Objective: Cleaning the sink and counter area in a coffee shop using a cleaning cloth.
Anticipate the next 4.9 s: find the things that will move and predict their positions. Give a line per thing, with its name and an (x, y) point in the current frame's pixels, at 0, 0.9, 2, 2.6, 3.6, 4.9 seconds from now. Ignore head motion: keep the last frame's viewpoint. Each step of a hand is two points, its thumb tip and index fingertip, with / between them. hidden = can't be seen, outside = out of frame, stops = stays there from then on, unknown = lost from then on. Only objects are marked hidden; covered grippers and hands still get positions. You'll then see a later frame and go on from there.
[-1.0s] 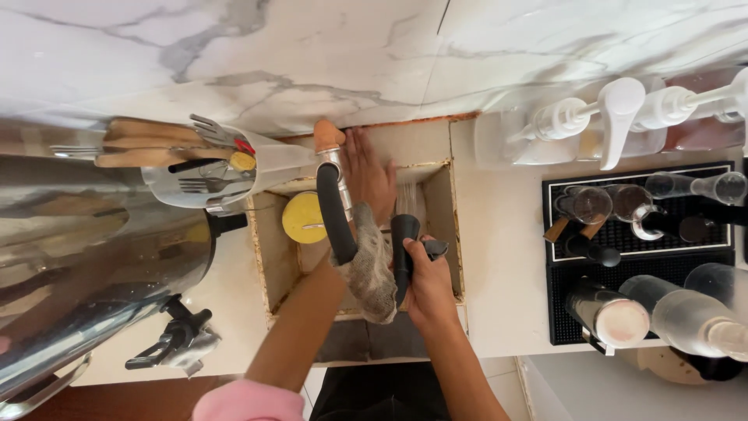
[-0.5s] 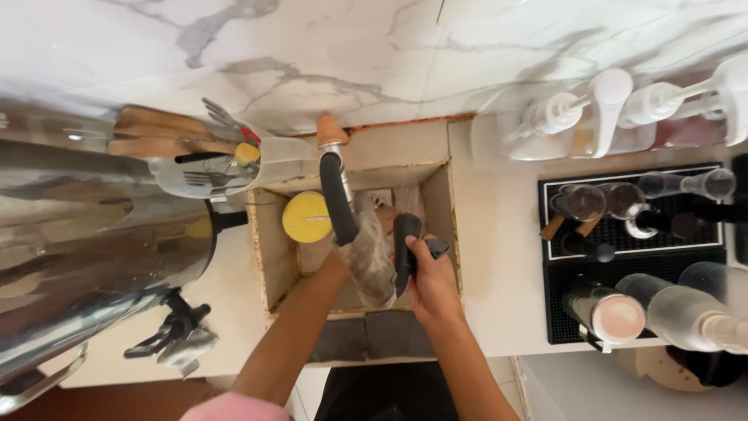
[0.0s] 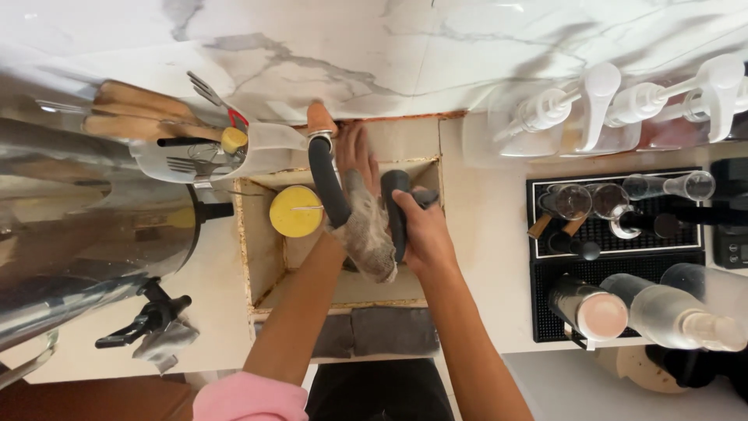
black flexible faucet spout: (395, 210) (370, 261) (386, 243) (383, 257) (361, 270) (361, 270)
dark scouring pad: (425, 198) (397, 281) hidden hidden (419, 179) (358, 226)
left hand: (373, 154)/(362, 125) (350, 210)/(362, 210) (345, 201)/(338, 177) (356, 186)/(330, 153) (368, 218)/(358, 194) (328, 223)/(337, 220)
right hand: (399, 191)/(404, 197) (382, 285)/(386, 254) (382, 256)/(377, 233) (372, 270)/(373, 248) (412, 191)/(415, 157) (373, 214)/(370, 218)

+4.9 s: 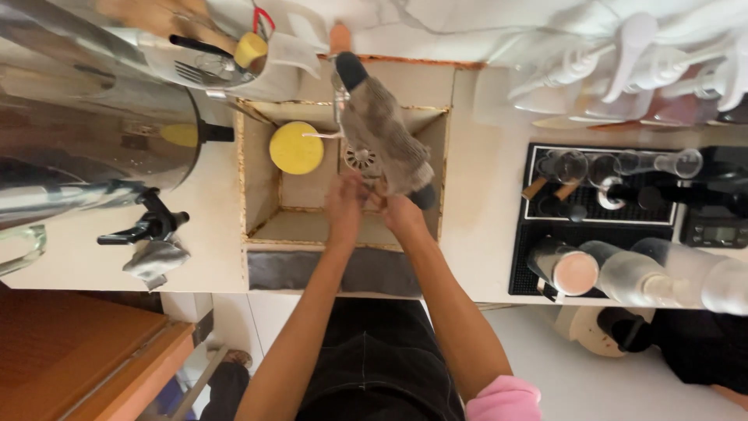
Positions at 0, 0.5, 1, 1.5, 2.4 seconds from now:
dark scouring pad: (373, 189) (366, 201) (367, 210) (367, 210) hidden
small crumpled grey rag: (155, 261) (155, 261) (155, 261) (189, 252) (316, 314)
dark grey cleaning cloth: (383, 274) (383, 274) (380, 289) (349, 289) (380, 292)
left hand: (351, 179)/(358, 178) (336, 121)/(348, 96) (348, 239)/(354, 226) (204, 237)/(209, 238) (353, 272)/(366, 266)
right hand: (390, 178)/(386, 181) (382, 200)/(379, 200) (382, 230)/(383, 220) (343, 276)/(355, 274) (420, 300)/(421, 287)

